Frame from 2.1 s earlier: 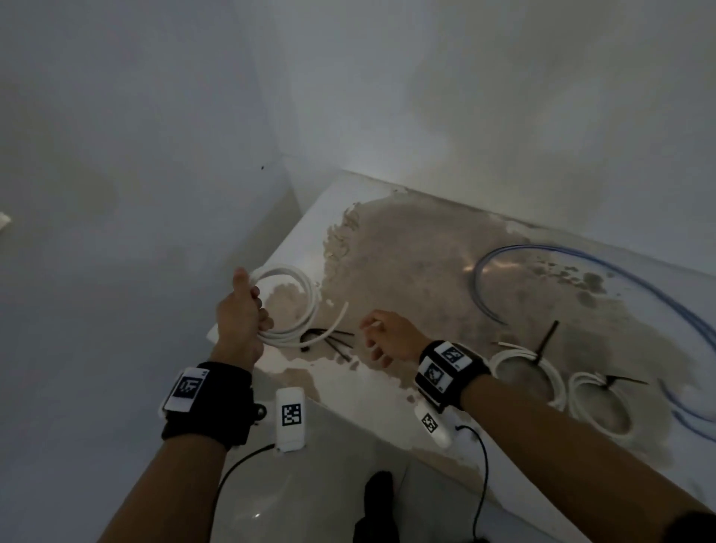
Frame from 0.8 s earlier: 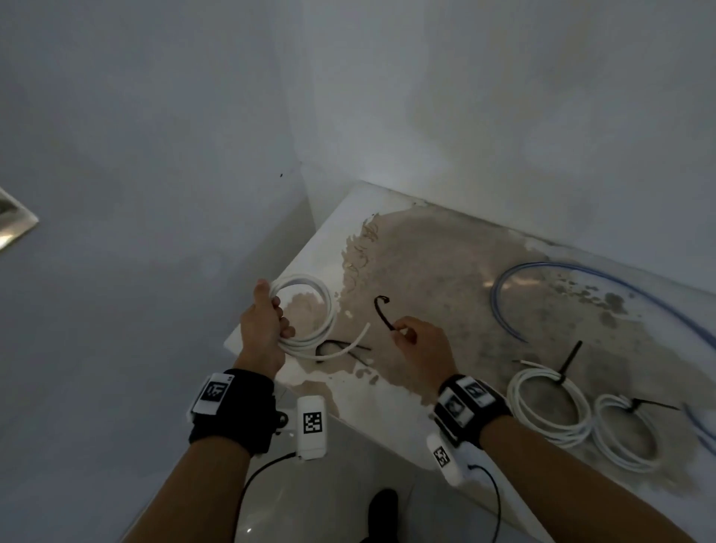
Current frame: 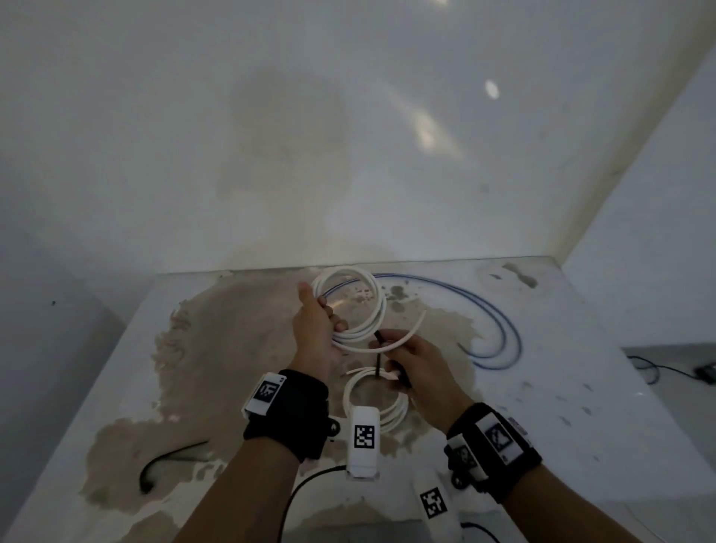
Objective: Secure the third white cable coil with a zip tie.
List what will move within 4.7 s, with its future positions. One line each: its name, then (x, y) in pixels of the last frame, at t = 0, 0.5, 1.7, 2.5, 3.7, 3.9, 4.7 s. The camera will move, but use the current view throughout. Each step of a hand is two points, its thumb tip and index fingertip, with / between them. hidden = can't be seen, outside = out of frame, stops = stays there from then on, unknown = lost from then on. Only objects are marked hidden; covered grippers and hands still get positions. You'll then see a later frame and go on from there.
white cable coil: (351, 305) (392, 301) (416, 307) (404, 298) (401, 293) stops
black zip tie: (387, 353) (425, 335) (433, 321) (419, 307) (423, 293) (422, 291) (428, 292)
left hand: (306, 282)/(328, 305) (346, 276)/(370, 300) (418, 318)/(406, 307) (400, 300)/(390, 303) (400, 287)/(400, 288) (397, 280)/(400, 280) (409, 286)/(408, 297)
right hand: (385, 342)/(375, 340) (430, 353)/(407, 328) (429, 304)/(414, 322) (441, 296)/(439, 284) (431, 300)/(432, 299) (429, 296)/(431, 297) (426, 295)/(427, 295)

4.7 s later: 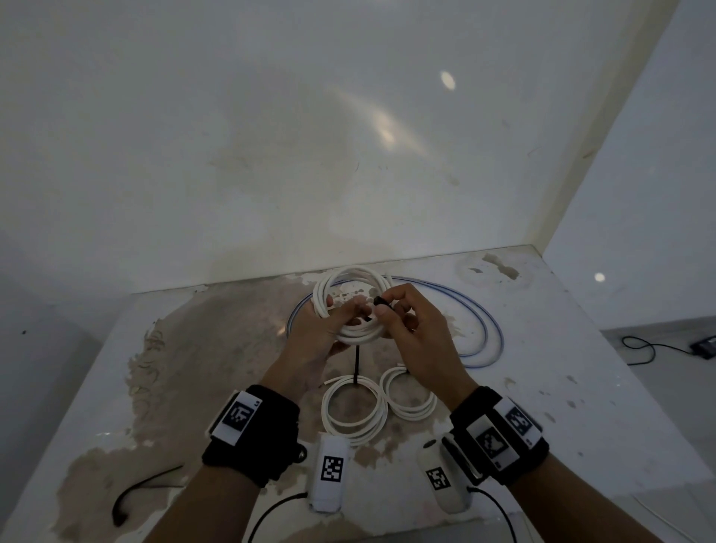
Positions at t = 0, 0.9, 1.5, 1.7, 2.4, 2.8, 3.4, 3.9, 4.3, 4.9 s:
white cable coil: (354, 303) (354, 297) (358, 298) (356, 302) (352, 297) (353, 298) (364, 299) (383, 295) (394, 306) (397, 308)
black zip tie: (375, 306) (365, 301) (361, 305) (365, 304) (364, 306) (364, 308) (379, 310) (401, 311) (409, 327) (423, 323)
left hand: (363, 297)/(361, 309) (345, 288)/(368, 288) (348, 303)/(367, 300) (357, 305)/(368, 308) (352, 308)/(355, 310) (349, 310)/(351, 312) (364, 310)/(363, 310) (391, 309)/(394, 314) (400, 317)/(411, 317) (394, 327)/(399, 329)
right hand: (381, 305)/(382, 306) (374, 299)/(373, 294) (379, 303)/(373, 297) (379, 307)/(376, 299) (383, 303)/(373, 293) (384, 306)/(372, 296) (397, 311)/(379, 303) (405, 314)/(401, 307) (417, 313)/(409, 318) (453, 298)/(449, 302)

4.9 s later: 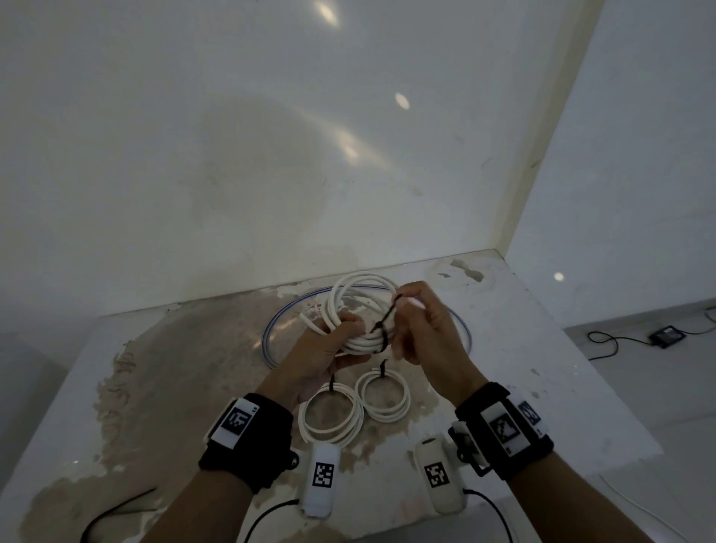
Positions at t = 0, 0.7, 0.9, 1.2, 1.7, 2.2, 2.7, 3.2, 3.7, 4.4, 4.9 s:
white cable coil: (360, 310) (345, 300) (344, 298) (345, 292) (340, 288) (336, 281) (339, 286) (340, 282) (335, 293) (375, 320) (452, 383)
black zip tie: (384, 321) (392, 305) (386, 315) (381, 311) (368, 322) (346, 319) (354, 325) (368, 315) (358, 316) (392, 366) (484, 425)
left hand: (358, 329)/(362, 330) (329, 315)/(340, 313) (328, 311)/(340, 313) (327, 303)/(341, 308) (323, 288)/(331, 301) (313, 275)/(315, 285) (317, 279)/(317, 298) (356, 292)/(363, 305) (365, 316)/(370, 321) (391, 349)/(393, 354) (368, 415)/(358, 405)
right hand: (410, 297)/(405, 301) (417, 296)/(407, 307) (395, 306)/(399, 317) (391, 318)/(391, 327) (380, 335)/(368, 334) (357, 323)/(345, 339) (365, 329)/(350, 346) (379, 318)/(369, 338) (367, 321)/(358, 341) (393, 334)/(380, 354) (469, 394)/(462, 406)

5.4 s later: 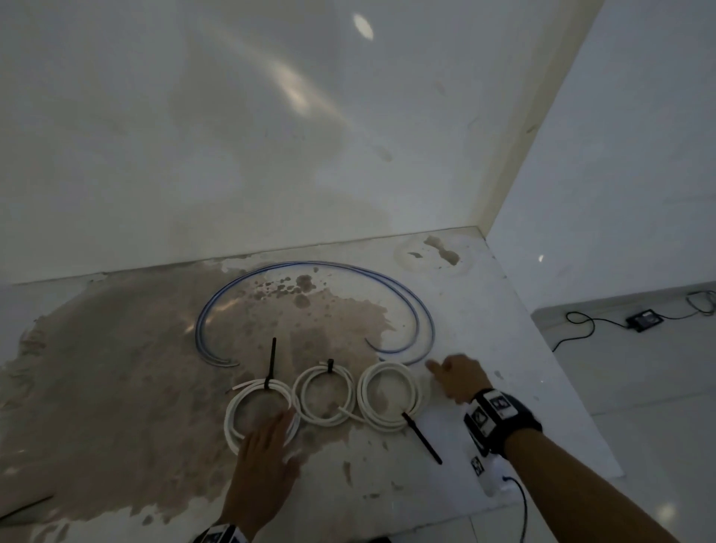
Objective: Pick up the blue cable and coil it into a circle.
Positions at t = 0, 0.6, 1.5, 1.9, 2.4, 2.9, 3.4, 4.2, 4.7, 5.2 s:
blue cable: (324, 263) (342, 257) (285, 153) (268, 106) (274, 125) (264, 117) (282, 177) (281, 193) (246, 224) (252, 225)
left hand: (297, 461)/(294, 412) (295, 482)/(297, 429) (250, 152)/(248, 176) (216, 106)/(236, 124) (160, 124)/(166, 159) (219, 94)/(254, 106) (247, 140)/(283, 152) (196, 122)/(199, 139) (165, 164)/(154, 184) (147, 156)/(140, 181)
right hand: (423, 360)/(442, 379) (444, 292)/(445, 292) (341, 150)/(331, 159) (350, 184)/(350, 205) (454, 120)/(439, 135) (305, 181)/(302, 181) (271, 142)/(277, 165) (236, 260)/(247, 280) (351, 257)/(355, 272) (360, 265)/(397, 279)

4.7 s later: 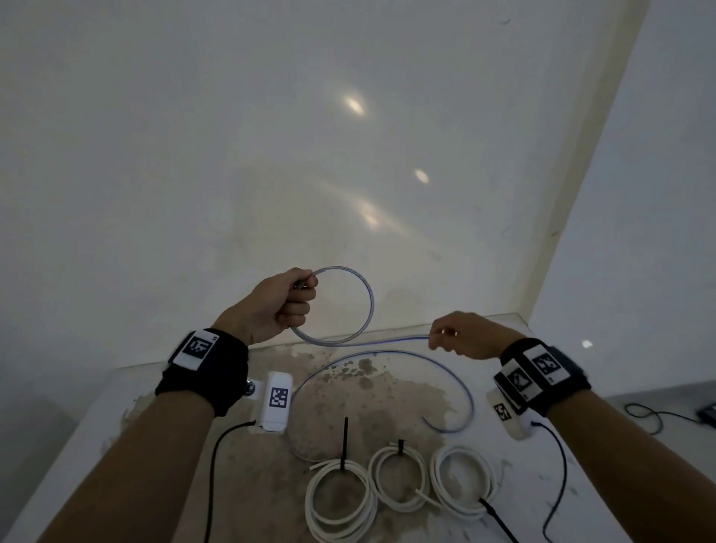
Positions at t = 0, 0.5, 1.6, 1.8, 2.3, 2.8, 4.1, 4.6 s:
blue cable: (338, 313) (343, 315) (366, 329) (360, 323) (365, 327) (356, 337) (400, 379) (403, 389)
left hand: (310, 273)/(308, 287) (302, 269)/(302, 286) (326, 295)/(339, 310) (333, 292)/(348, 307) (336, 298)/(347, 307) (333, 305)/(335, 317) (384, 332)/(388, 355) (388, 340)/(380, 364)
right hand: (430, 339)/(435, 351) (437, 345)/(471, 357) (403, 301)/(388, 301) (364, 319)/(354, 317) (360, 364)/(364, 382) (434, 372)/(433, 367) (414, 336)/(401, 332) (410, 363)/(398, 348)

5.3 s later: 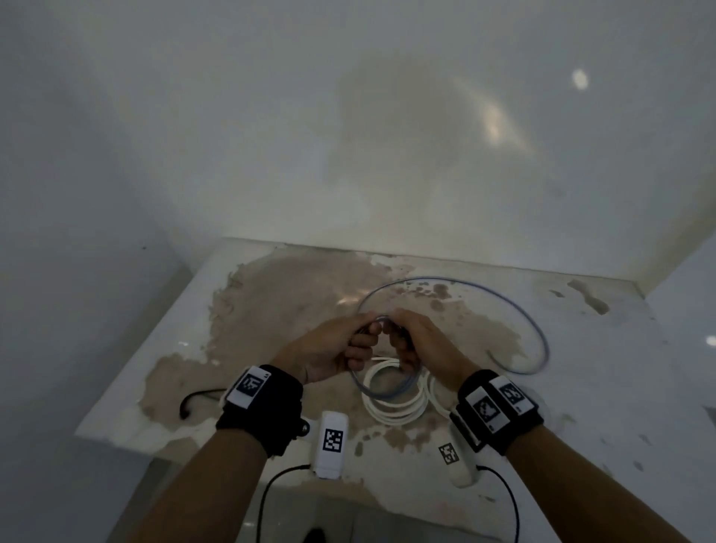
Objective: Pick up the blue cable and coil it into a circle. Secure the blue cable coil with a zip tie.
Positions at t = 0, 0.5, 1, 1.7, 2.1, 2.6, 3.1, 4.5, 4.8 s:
blue cable: (386, 360) (320, 362) (323, 369) (363, 372) (415, 369) (447, 366) (446, 355) (451, 342) (448, 352)
black zip tie: hidden hidden (217, 393) (279, 333) (380, 340) (388, 327) (408, 349) (446, 328) (441, 329)
left hand: (373, 313)/(367, 333) (271, 345)/(276, 355) (202, 390)/(202, 389) (271, 334)/(275, 337) (370, 342)/(375, 343) (405, 331)/(402, 351) (403, 325)/(396, 343) (449, 324)/(462, 324) (442, 324)/(460, 333)
right hand: (390, 313)/(389, 336) (334, 328)/(331, 346) (336, 338)/(334, 356) (370, 343)/(362, 359) (432, 341)/(420, 357) (462, 340)/(446, 357) (462, 336)/(440, 353) (466, 335)/(462, 317) (464, 334)/(454, 312)

